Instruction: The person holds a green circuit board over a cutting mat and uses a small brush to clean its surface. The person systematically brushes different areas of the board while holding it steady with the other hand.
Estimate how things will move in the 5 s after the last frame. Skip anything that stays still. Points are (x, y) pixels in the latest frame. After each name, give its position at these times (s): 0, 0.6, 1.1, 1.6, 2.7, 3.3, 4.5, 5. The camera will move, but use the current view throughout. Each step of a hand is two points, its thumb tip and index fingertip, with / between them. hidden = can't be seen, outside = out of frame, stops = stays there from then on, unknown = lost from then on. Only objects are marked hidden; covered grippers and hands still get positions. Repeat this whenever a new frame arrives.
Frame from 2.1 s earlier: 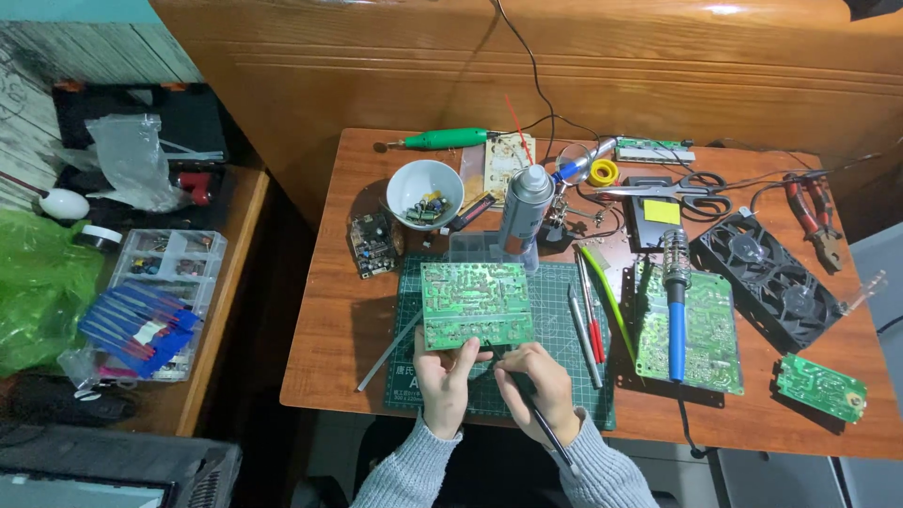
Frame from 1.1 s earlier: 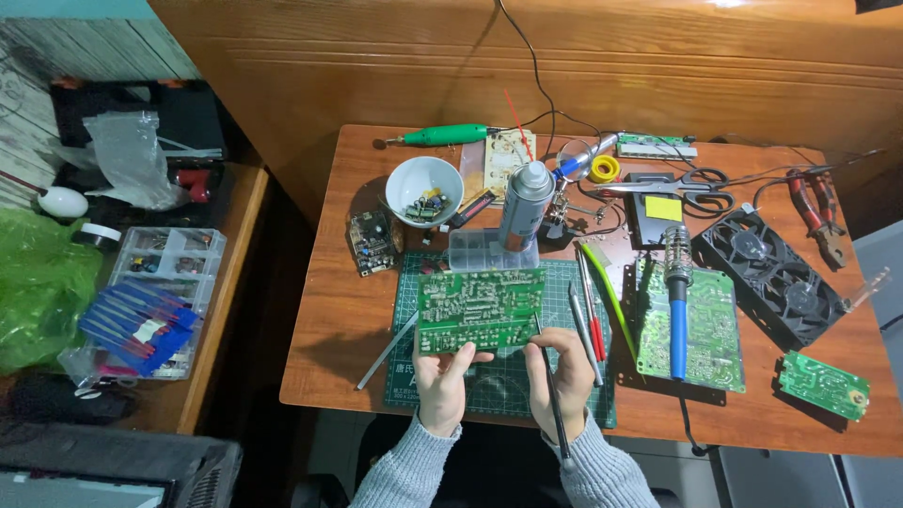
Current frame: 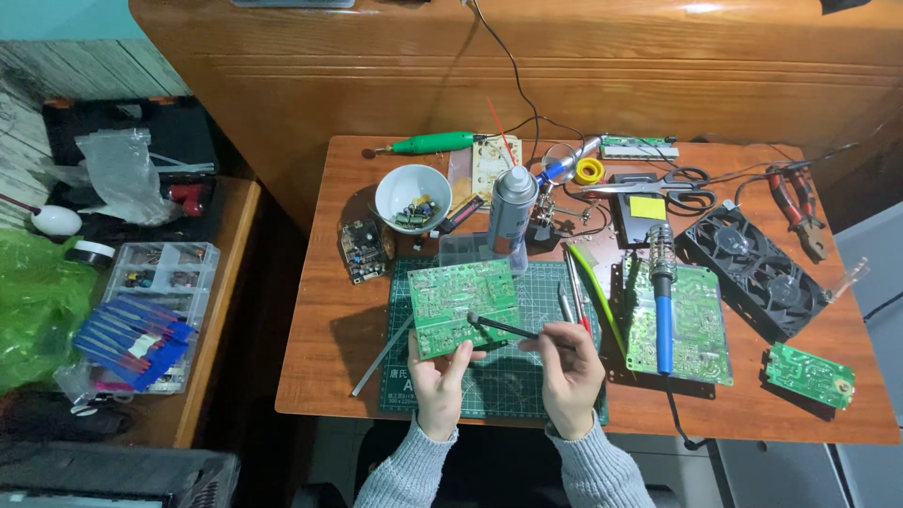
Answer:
small black brush: (522, 333) (536, 340) (535, 344) (552, 338) (547, 334) (545, 343) (566, 363) (552, 357)
left hand: (466, 340)/(440, 314) (469, 342)/(448, 319) (476, 349)/(457, 325) (467, 346)/(449, 334) (458, 338)/(438, 326) (465, 341)/(447, 333) (464, 341)/(446, 338) (463, 341)/(447, 343)
right hand: (545, 337)/(544, 330) (535, 342)/(537, 342) (523, 346)/(528, 342) (542, 338)/(539, 340) (540, 338)/(543, 339) (533, 340)/(536, 337) (588, 355)/(558, 360) (563, 354)/(540, 357)

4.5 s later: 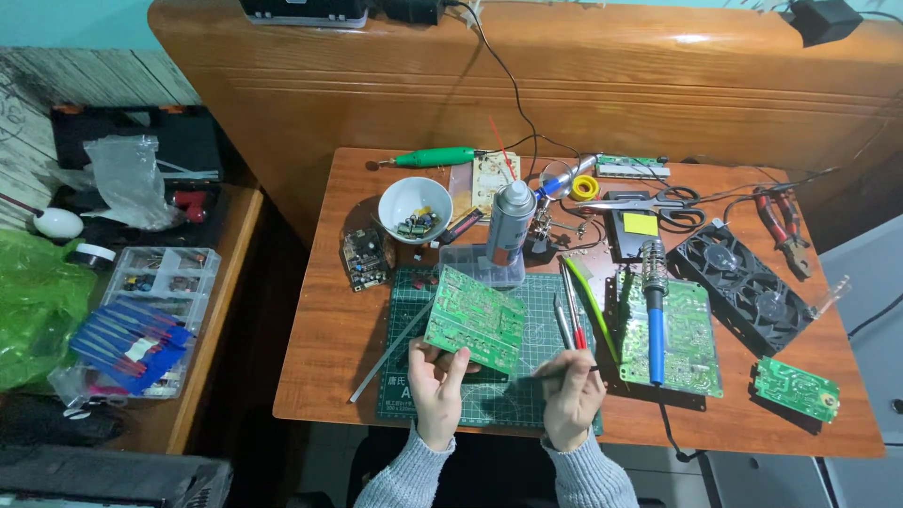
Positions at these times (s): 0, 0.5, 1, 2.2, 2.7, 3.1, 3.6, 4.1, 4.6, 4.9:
small black brush: (562, 371) (548, 365) (543, 363) (536, 369) (538, 364) (544, 373) stops
right hand: (583, 363)/(554, 368) (559, 362)/(537, 365) (549, 359)/(526, 355) (542, 368)/(521, 360) (546, 365)/(524, 354) (557, 368)/(531, 365) (562, 367)/(535, 367) (556, 364)/(528, 358) (553, 360)/(524, 352) (559, 360)/(531, 363)

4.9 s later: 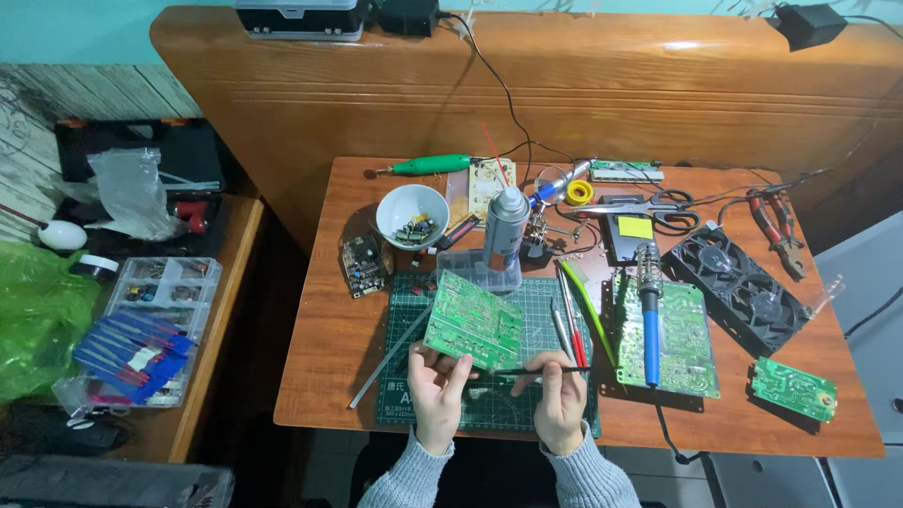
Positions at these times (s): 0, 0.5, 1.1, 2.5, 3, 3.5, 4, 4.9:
left hand: (466, 356)/(447, 346) (466, 356)/(446, 354) (465, 356)/(447, 352) (464, 354)/(446, 354) (464, 353)/(445, 353) (476, 354)/(444, 351) (469, 354)/(446, 343) (458, 355)/(433, 328)
right hand: (555, 364)/(527, 367) (559, 362)/(532, 365) (555, 364)/(526, 363) (564, 365)/(539, 371) (564, 364)/(539, 369) (566, 370)/(541, 371) (553, 363)/(532, 356) (537, 365)/(520, 349)

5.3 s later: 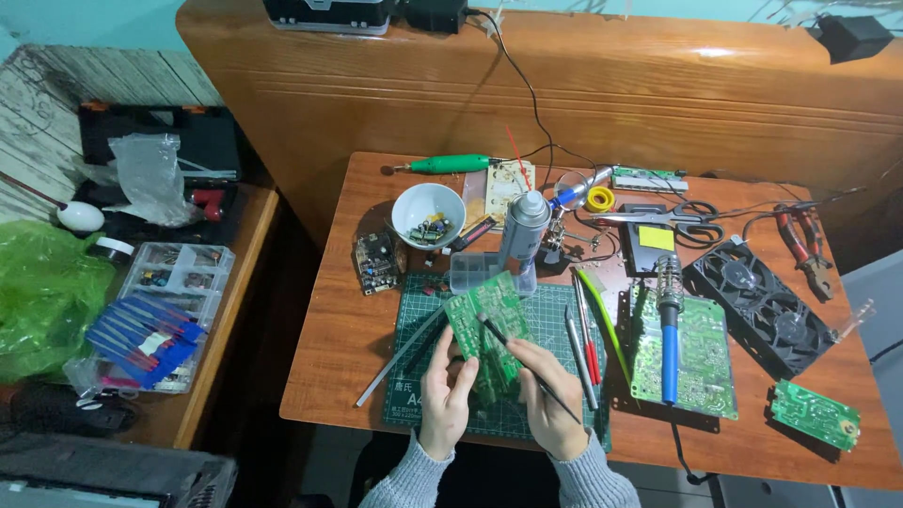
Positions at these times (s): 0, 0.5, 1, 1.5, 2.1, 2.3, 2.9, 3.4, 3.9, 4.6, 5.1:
green circuit board: (490, 333) (491, 339) (490, 339) (490, 339) (491, 339) (491, 339) (488, 339) (489, 339) (489, 340) (468, 327) (469, 327)
small black brush: (535, 374) (559, 384) (560, 383) (547, 374) (561, 381) (550, 382) (557, 380) (557, 388) (567, 384) (555, 354) (569, 382)
left hand: (470, 360)/(449, 324) (467, 357)/(441, 324) (467, 357)/(439, 325) (468, 358)/(441, 324) (468, 359)/(443, 326) (467, 359)/(443, 325) (466, 359)/(438, 323) (466, 358)/(437, 322) (474, 360)/(440, 321) (463, 358)/(422, 325) (464, 360)/(423, 329)
right hand: (527, 367)/(511, 346) (563, 379)/(541, 374) (567, 378)/(544, 374) (552, 372)/(530, 361) (565, 379)/(542, 364) (561, 381)/(535, 377) (567, 378)/(542, 372) (572, 377)/(545, 389) (569, 378)/(550, 373) (541, 366)/(542, 361) (542, 361)/(533, 363)

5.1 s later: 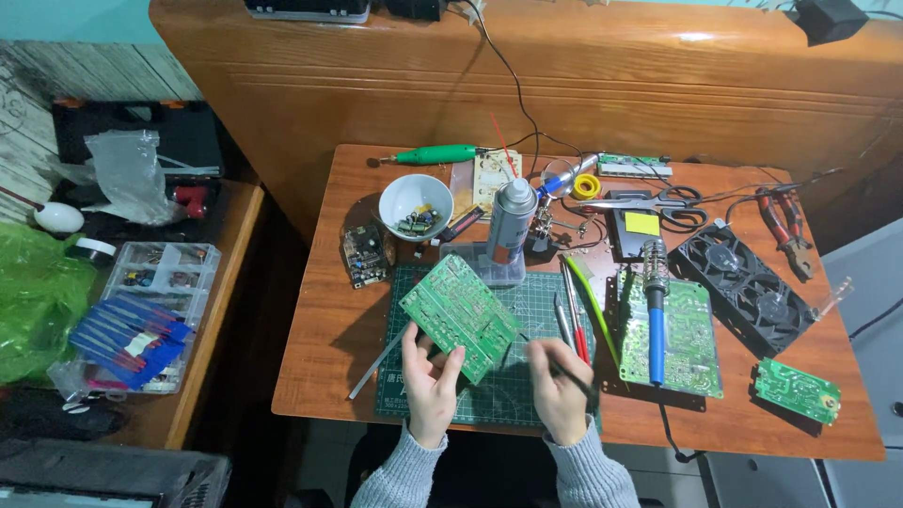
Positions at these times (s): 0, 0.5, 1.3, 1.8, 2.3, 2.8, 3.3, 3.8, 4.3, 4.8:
small black brush: (559, 367) (550, 401) (539, 396) (539, 396) (536, 399) (541, 398) (537, 396) (535, 397) (528, 394) (559, 390)
right hand: (532, 347)/(524, 350) (516, 362)/(517, 369) (505, 363)/(507, 370) (507, 363)/(506, 370) (504, 365)/(508, 373) (512, 360)/(514, 370) (509, 360)/(512, 368) (506, 362)/(509, 368) (500, 362)/(505, 363) (540, 344)/(529, 340)

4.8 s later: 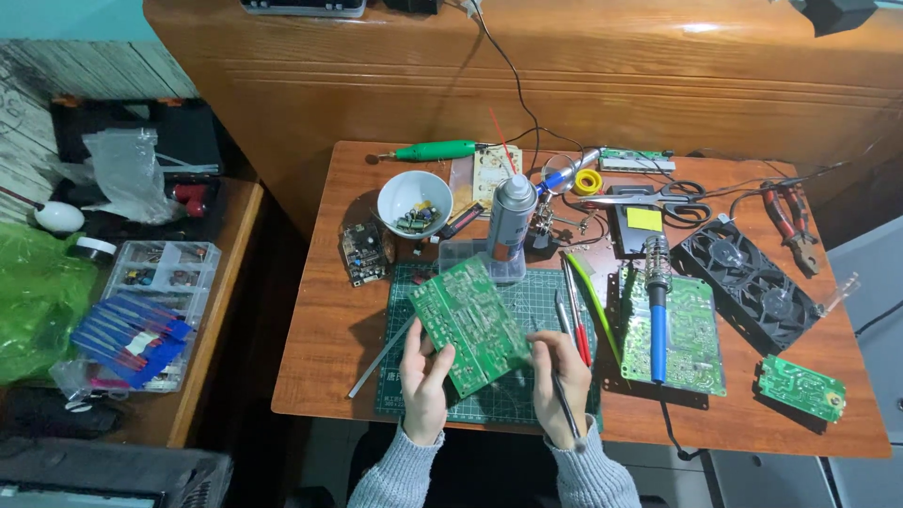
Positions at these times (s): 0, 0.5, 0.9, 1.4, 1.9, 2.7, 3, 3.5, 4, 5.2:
left hand: (447, 343)/(420, 311) (473, 351)/(417, 316) (482, 352)/(410, 307) (487, 358)/(430, 314) (488, 358)/(455, 327) (482, 357)/(428, 310) (480, 358)/(422, 311) (475, 359)/(426, 313) (474, 360)/(431, 317) (485, 365)/(440, 316)
right hand: (540, 342)/(529, 338) (516, 352)/(514, 356) (531, 352)/(524, 353) (531, 351)/(525, 355) (532, 348)/(524, 353) (531, 348)/(523, 355) (524, 351)/(518, 359) stops

